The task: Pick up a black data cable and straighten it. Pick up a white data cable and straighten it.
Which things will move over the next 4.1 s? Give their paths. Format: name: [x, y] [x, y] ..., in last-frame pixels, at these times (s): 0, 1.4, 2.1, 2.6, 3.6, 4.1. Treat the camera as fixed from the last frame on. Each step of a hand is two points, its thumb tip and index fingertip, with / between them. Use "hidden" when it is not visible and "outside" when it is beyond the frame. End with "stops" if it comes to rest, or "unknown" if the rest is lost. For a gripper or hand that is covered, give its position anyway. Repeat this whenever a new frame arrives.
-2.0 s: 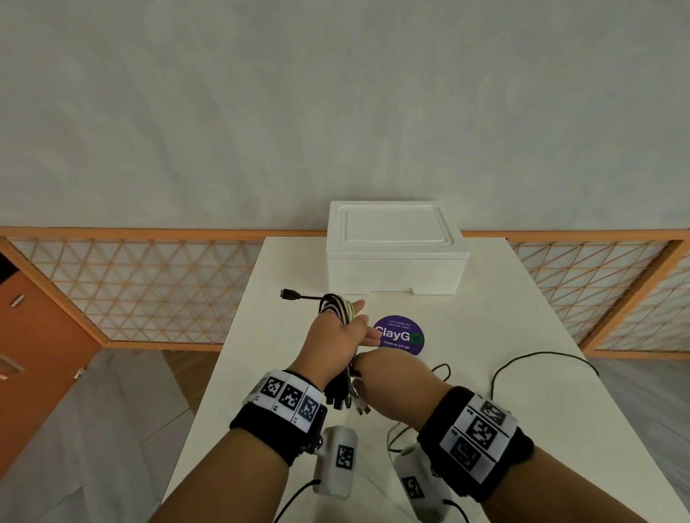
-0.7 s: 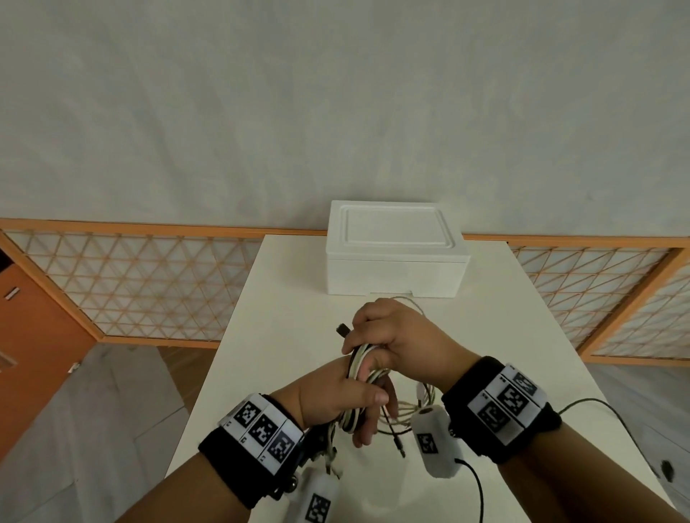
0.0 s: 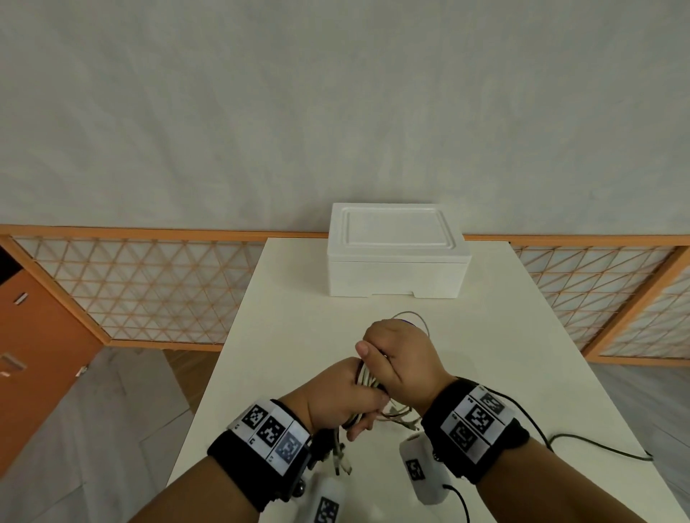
bundle of black and white data cables: [364, 386] [288, 324] [305, 331] [354, 361] [352, 346] [355, 350]
left hand: [382, 398]/[365, 417] [310, 349]/[300, 346] [329, 351]/[316, 356] [388, 381]/[380, 387] [375, 327]/[371, 345] [391, 346]/[386, 363]
right hand: [360, 335]/[371, 356] [397, 366]/[404, 357] [372, 370]/[390, 372] [372, 304]/[378, 307] [389, 291]/[352, 336] [375, 290]/[357, 326]

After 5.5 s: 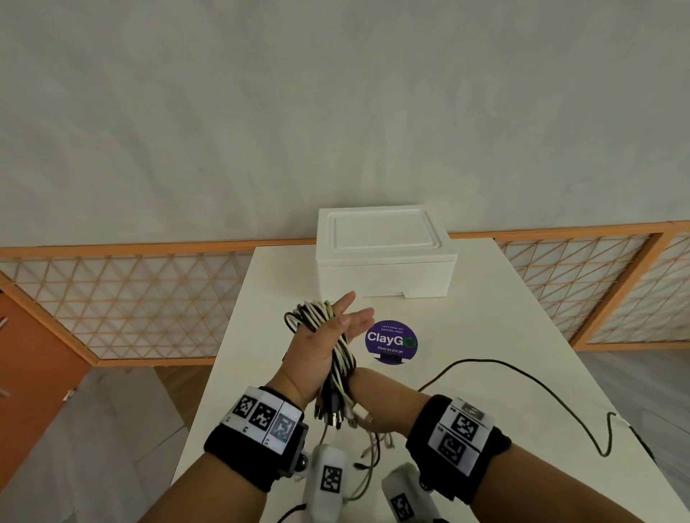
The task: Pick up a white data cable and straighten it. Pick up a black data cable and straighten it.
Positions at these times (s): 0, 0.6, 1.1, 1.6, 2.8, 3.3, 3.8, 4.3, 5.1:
bundle of black and white data cables: [332, 356] [318, 369] [350, 377] [332, 370] [354, 383] [343, 352] [322, 340] [304, 351] [338, 388]
left hand: [351, 315]/[357, 296] [352, 363]/[340, 378] [389, 408]/[391, 401] [361, 378]/[362, 376] [384, 371]/[395, 381] [357, 352]/[367, 344] [330, 314]/[341, 298] [329, 361]/[324, 372] [356, 404]/[357, 403]
right hand: [343, 406]/[350, 407] [353, 401]/[354, 379] [350, 370]/[327, 320] [359, 324]/[367, 275] [349, 320]/[363, 340] [365, 296]/[345, 314] [355, 378]/[345, 371] [378, 436]/[371, 418] [366, 337]/[345, 332]

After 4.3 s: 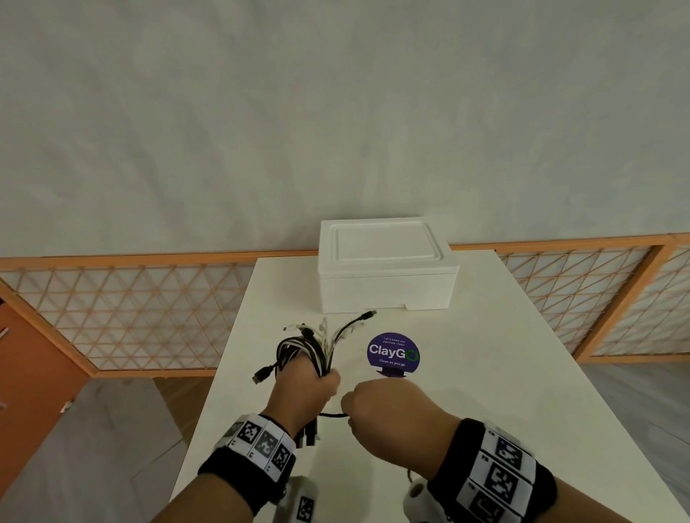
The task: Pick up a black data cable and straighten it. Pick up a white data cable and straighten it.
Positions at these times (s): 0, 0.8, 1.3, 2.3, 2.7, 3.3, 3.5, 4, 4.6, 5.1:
bundle of black and white data cables: [306, 364] [341, 404] [323, 379] [321, 392] [336, 401] [293, 339] [283, 345] [278, 340] [297, 349] [333, 402]
left hand: [332, 375]/[326, 386] [359, 420]/[360, 419] [340, 357]/[338, 355] [318, 351]/[362, 375] [366, 423]/[370, 406] [313, 320]/[309, 311] [302, 329]/[302, 331] [290, 317]/[286, 313] [323, 330]/[314, 323] [372, 403]/[364, 395]
right hand: [381, 453]/[374, 435] [369, 351]/[348, 346] [363, 394]/[357, 392] [328, 396]/[342, 393] [335, 386]/[329, 337] [335, 409]/[327, 406] [356, 368]/[354, 372] [351, 385]/[346, 380] [345, 388]/[347, 394] [324, 345]/[321, 337]

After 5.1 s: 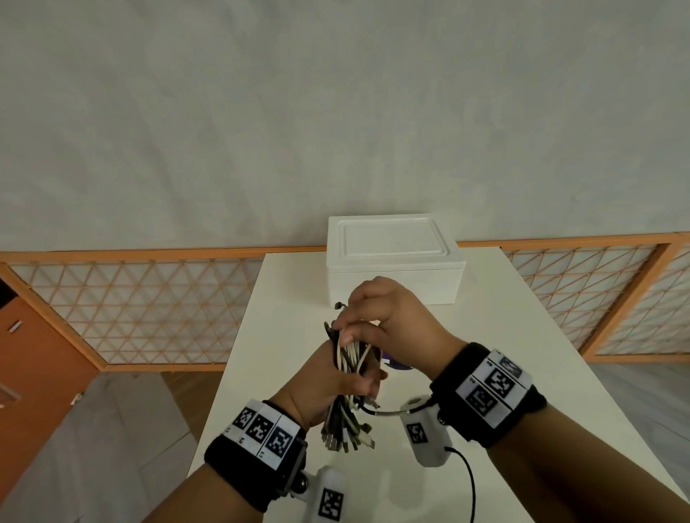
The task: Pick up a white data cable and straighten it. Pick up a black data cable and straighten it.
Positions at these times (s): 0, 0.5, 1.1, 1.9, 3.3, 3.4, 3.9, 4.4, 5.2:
bundle of black and white data cables: [348, 383] [328, 368] [339, 376] [405, 396] [405, 375] [405, 377] [396, 365] [408, 368] [391, 356]
left hand: [387, 382]/[377, 377] [342, 349]/[341, 354] [370, 345]/[360, 371] [443, 393]/[430, 394] [406, 362]/[400, 364] [407, 366]/[398, 369] [396, 362]/[392, 362] [410, 365]/[411, 361] [392, 349]/[390, 344]
right hand: [339, 330]/[335, 323] [394, 329]/[380, 317] [361, 381]/[361, 379] [394, 356]/[379, 342] [392, 320]/[408, 346] [389, 317]/[412, 348] [410, 337]/[405, 330] [415, 325]/[425, 330] [395, 341]/[413, 330]

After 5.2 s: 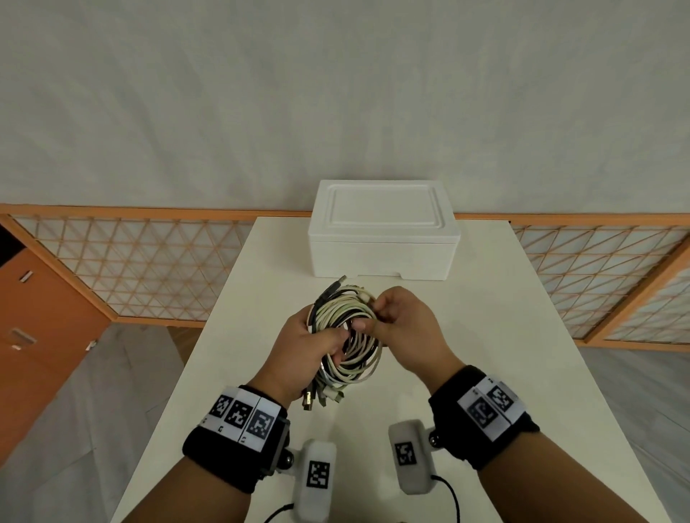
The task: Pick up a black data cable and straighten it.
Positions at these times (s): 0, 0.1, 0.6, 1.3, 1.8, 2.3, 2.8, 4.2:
bundle of black and white data cables: [344, 338] [340, 336] [345, 338] [350, 329] [345, 316] [347, 330] [353, 337] [325, 308]
left hand: [344, 331]/[344, 325] [340, 332]/[340, 328] [342, 334]/[339, 332] [354, 327]/[359, 306] [340, 300]/[337, 294] [351, 323]/[351, 327] [352, 341]/[364, 312] [324, 302]/[326, 304]
right hand: [350, 322]/[374, 311] [361, 311]/[378, 308] [335, 317]/[339, 297] [333, 306]/[345, 297] [346, 325]/[342, 311] [350, 339]/[341, 332] [353, 334]/[349, 286] [333, 317]/[325, 321]

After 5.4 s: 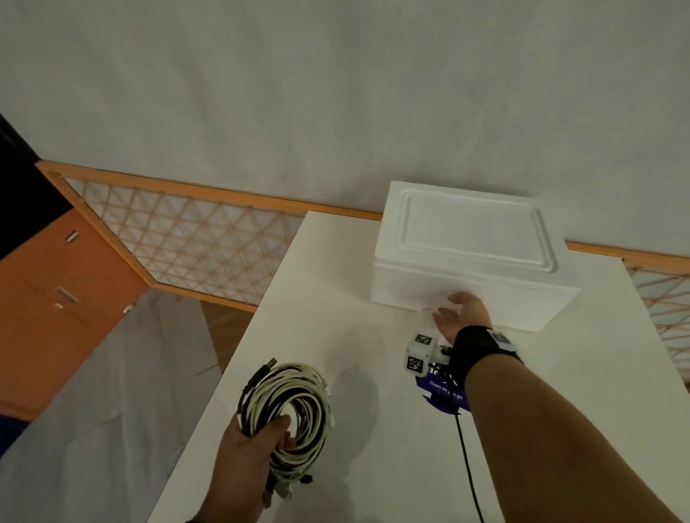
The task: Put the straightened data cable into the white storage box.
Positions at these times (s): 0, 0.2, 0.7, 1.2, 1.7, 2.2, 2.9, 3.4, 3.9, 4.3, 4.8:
bundle of black and white data cables: [286, 418] [304, 409] [400, 409] [442, 373] [456, 294] [423, 334] [415, 330] [409, 337] [417, 333] [416, 337] [411, 341]
white storage box drawer: [469, 298] [470, 332] [468, 387] stops
left hand: [283, 417]/[284, 399] [303, 407]/[307, 395] [398, 409]/[405, 379] [448, 373]/[448, 340] [400, 387]/[392, 343] [385, 375]/[395, 378] [384, 374]/[397, 363] [392, 380]/[396, 367] [381, 407]/[396, 361] [378, 381]/[396, 362] [380, 377]/[394, 370]
right hand: [445, 303]/[446, 298] [446, 346]/[448, 344] [458, 422]/[453, 360] [448, 357]/[447, 336] [464, 285]/[464, 267] [422, 318]/[410, 303] [415, 348]/[391, 291] [415, 356]/[407, 332] [408, 316]/[384, 306] [422, 360]/[391, 324] [422, 359]/[391, 319]

